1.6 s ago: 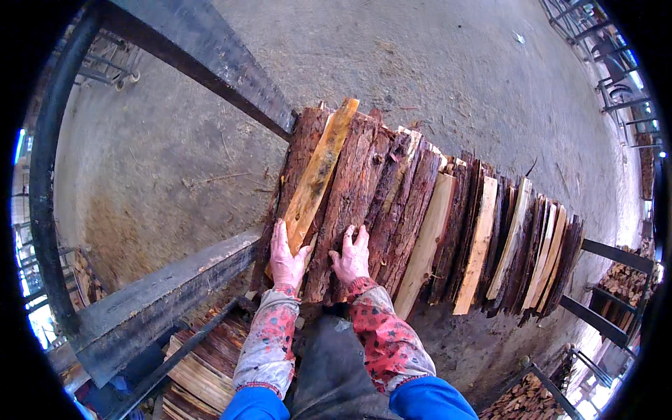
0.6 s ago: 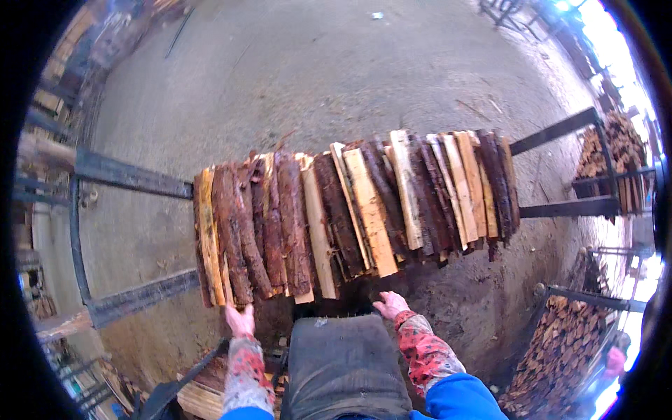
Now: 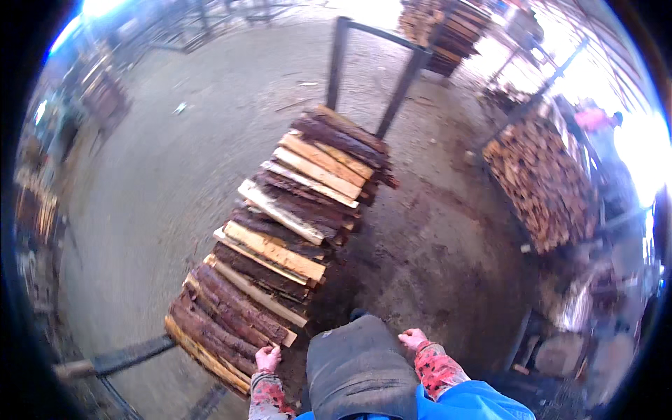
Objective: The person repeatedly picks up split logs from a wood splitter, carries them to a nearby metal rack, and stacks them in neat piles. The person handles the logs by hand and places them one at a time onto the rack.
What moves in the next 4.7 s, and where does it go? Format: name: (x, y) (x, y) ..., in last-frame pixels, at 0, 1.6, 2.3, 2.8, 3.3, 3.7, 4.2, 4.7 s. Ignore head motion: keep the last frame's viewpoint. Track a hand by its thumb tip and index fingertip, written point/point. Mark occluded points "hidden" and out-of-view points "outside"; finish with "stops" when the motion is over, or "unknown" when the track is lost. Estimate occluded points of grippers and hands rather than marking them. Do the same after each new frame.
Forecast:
left hand: (279, 346)/(277, 348) (463, 222)/(459, 221) (489, 249)/(489, 247) (524, 253)/(522, 252) (561, 292)/(557, 292) (566, 304)/(562, 304) (583, 313)/(581, 313) (589, 334)/(586, 335)
right hand: (398, 334)/(400, 334) (474, 332)/(468, 336) (510, 338)/(504, 342) (524, 336)/(518, 339) (563, 343)/(558, 347) (591, 358)/(590, 362) (584, 376)/(586, 381) (589, 366)/(587, 376)

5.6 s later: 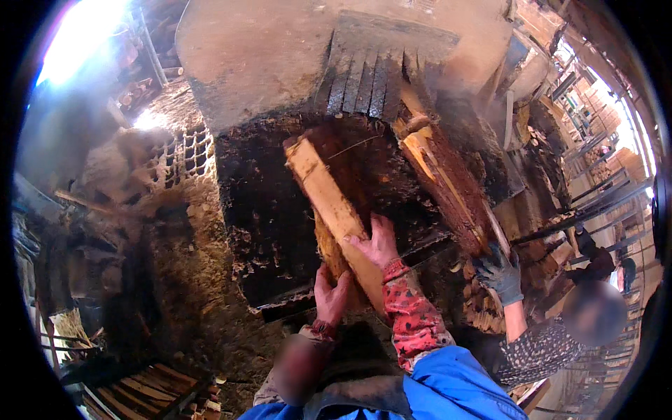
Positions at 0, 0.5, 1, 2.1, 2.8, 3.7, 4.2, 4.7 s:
pale flat wood plank: (338, 215) (298, 258) (304, 260) (299, 229) (299, 228) (293, 234) stops
wide reddish wood slab: (332, 241) (290, 282) (288, 278) (282, 249) hidden (278, 251) (281, 256) (278, 257)
left hand: (345, 273)/(334, 260) (294, 309)/(302, 307) (306, 293)/(311, 289) (291, 244)/(286, 239) (290, 237)/(288, 238) (290, 241)/(286, 238) stops
right hand: (349, 239)/(374, 213) (318, 286)/(342, 258) (335, 308)/(343, 284) (307, 282)/(324, 255) (299, 272)/(320, 250) (305, 280)/(325, 256) (438, 215)/(462, 201) (458, 217)/(473, 205)

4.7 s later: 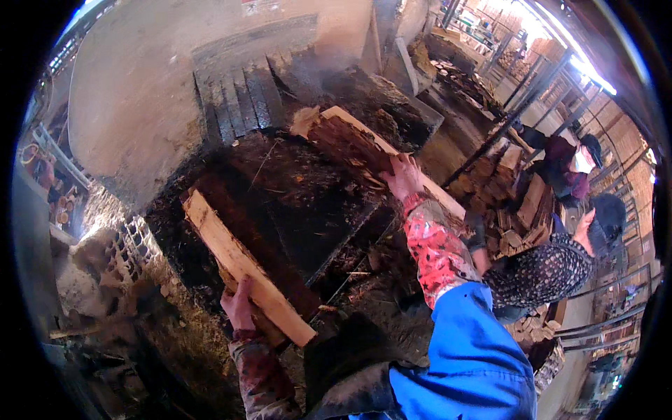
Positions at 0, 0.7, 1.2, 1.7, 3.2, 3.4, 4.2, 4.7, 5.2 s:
pale flat wood plank: (244, 268) (246, 263) (233, 252) (235, 256) (244, 265) (243, 267) (223, 254) (216, 250) hidden
wide reddish wood slab: (239, 294) (242, 285) (240, 279) (240, 282) (239, 284) (239, 285) (236, 279) hidden hidden
knotted wood slab: (368, 157) (321, 204) (261, 250) (245, 234) stops
tan slab with dark bark: (404, 163) (404, 163) (404, 163) (274, 192) (280, 238) stops
narrow pale knotted plank: hidden hidden hidden (315, 130) (334, 151) (334, 163) (247, 259) (242, 263) (244, 267)
right hand: (382, 174)/(390, 157) (333, 226)/(345, 222) (251, 232)/(251, 219) (303, 219)/(314, 194) (368, 174)/(368, 158) (378, 210)/(380, 203) (297, 298)/(293, 278) (283, 308)/(280, 288) (280, 307)/(276, 285)

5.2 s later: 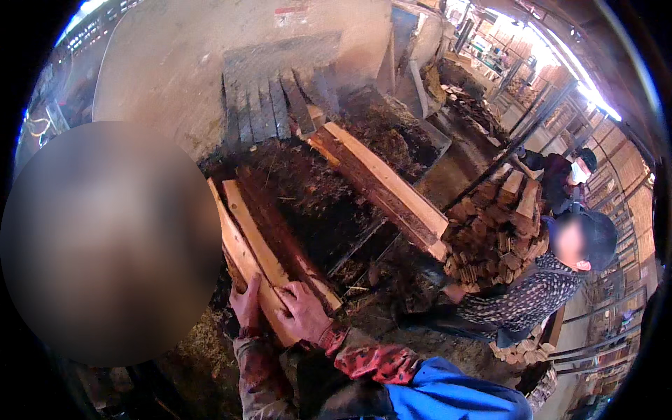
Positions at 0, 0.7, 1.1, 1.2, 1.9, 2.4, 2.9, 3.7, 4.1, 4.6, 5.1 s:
thin reddish bark slab: hidden hidden (312, 122) (312, 122) (312, 122) (325, 133) (336, 141) (327, 183) (278, 237) (287, 244) (287, 244)
bark slab with orange knot: hidden hidden hidden hidden hidden hidden hidden hidden (294, 194) (295, 199) (296, 211)
right hand: (279, 311)/(277, 288) (278, 310)/(277, 288) (278, 312)/(276, 289) (278, 312)/(276, 289) (309, 247)/(311, 234) (341, 154)/(350, 134) (354, 163)/(366, 146) (348, 238)/(353, 235) (321, 300)/(324, 278) (336, 261)/(342, 236) (337, 258)/(344, 235)

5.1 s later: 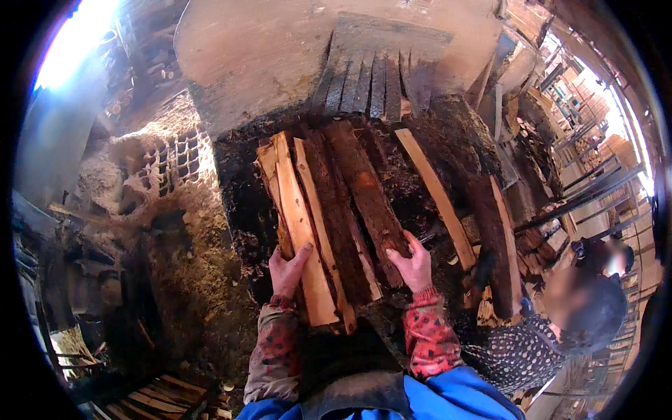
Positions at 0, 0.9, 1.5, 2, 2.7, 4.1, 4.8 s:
pale flat wood plank: (273, 189) (272, 182) (273, 188) (270, 177) (268, 173) stops
bark slab with orange knot: (368, 194) (331, 217) stops
long rough bark strip: (437, 196) (439, 195) (391, 224) (308, 215) (303, 216) stops
right hand: (389, 252)/(402, 233) (450, 252)/(460, 229) (408, 285)/(406, 278) (323, 237)/(331, 212) (328, 277)/(331, 254) (383, 248)/(395, 227) (352, 272)/(360, 248)

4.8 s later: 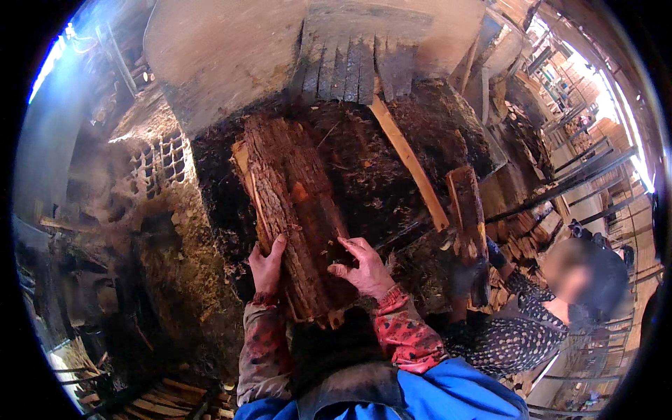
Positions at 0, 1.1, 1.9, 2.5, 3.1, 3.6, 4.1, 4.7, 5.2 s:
thin pale wood strip: (411, 163) (362, 191) (321, 184) (324, 180) (325, 179) (336, 198) (336, 198) (327, 180) (328, 184)
small bark sliver: hidden hidden hidden hidden hidden (349, 190) (356, 177) (310, 198) (310, 198)
right hand: (335, 264)/(341, 240) (385, 268)/(394, 250) (350, 263)/(354, 242) (335, 272)/(337, 246) (338, 269)/(341, 244) (362, 215)/(370, 203) (368, 202)/(372, 196) (357, 243)/(363, 230) (358, 257)/(362, 245)

